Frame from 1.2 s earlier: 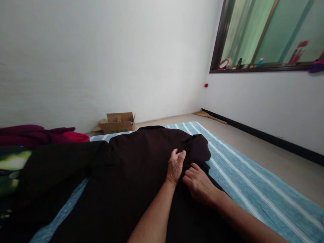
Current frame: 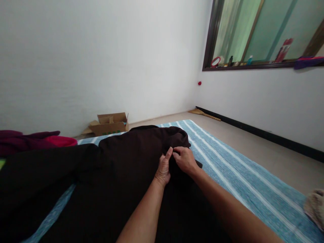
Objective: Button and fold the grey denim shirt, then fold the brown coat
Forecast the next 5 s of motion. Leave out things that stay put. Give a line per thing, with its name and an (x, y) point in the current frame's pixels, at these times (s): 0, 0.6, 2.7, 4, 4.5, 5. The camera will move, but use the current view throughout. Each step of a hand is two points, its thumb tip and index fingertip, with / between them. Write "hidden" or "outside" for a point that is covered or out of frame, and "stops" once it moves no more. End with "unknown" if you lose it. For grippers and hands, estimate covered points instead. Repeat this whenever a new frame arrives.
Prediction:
dark brown coat: (137, 181) (138, 183) (133, 216) (127, 228) (120, 235) (117, 235)
left hand: (171, 148)/(175, 150) (170, 147)/(172, 148) (118, 145)/(120, 148) (103, 181)/(96, 179) outside outside
right hand: (174, 153)/(171, 155) (223, 201)/(226, 202) outside outside outside outside

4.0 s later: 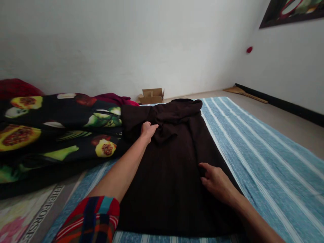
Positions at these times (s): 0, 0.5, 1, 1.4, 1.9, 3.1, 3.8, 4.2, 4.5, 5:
left hand: (159, 125)/(155, 123) (175, 190)/(169, 174) (179, 191)/(169, 173) (181, 190)/(172, 173) (183, 189)/(172, 171) (181, 192)/(170, 174) (179, 191)/(168, 173) stops
right hand: (204, 179)/(198, 165) (204, 179)/(200, 165) (205, 177)/(199, 164) (224, 167)/(218, 156) (239, 159)/(229, 152) (205, 176)/(201, 165) (214, 187)/(206, 179) (205, 194)/(202, 180) stops

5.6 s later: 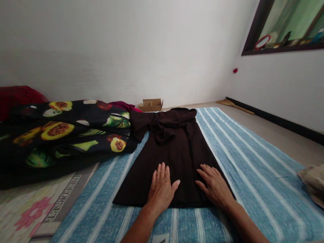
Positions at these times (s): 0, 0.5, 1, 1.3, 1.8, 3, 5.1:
dark brown coat: (171, 150) (171, 150) (171, 150) (171, 150) (171, 150) (171, 145) (171, 139)
left hand: (176, 180)/(168, 167) (177, 182)/(168, 168) (176, 180)/(167, 167) (175, 177)/(168, 166) (196, 166)/(196, 161) (195, 149)/(191, 147) (193, 126)/(194, 125)
right hand: (198, 180)/(197, 170) (198, 182)/(197, 172) (198, 180)/(196, 170) (197, 179)/(195, 169) (219, 170)/(216, 166) (206, 174)/(203, 172) unknown

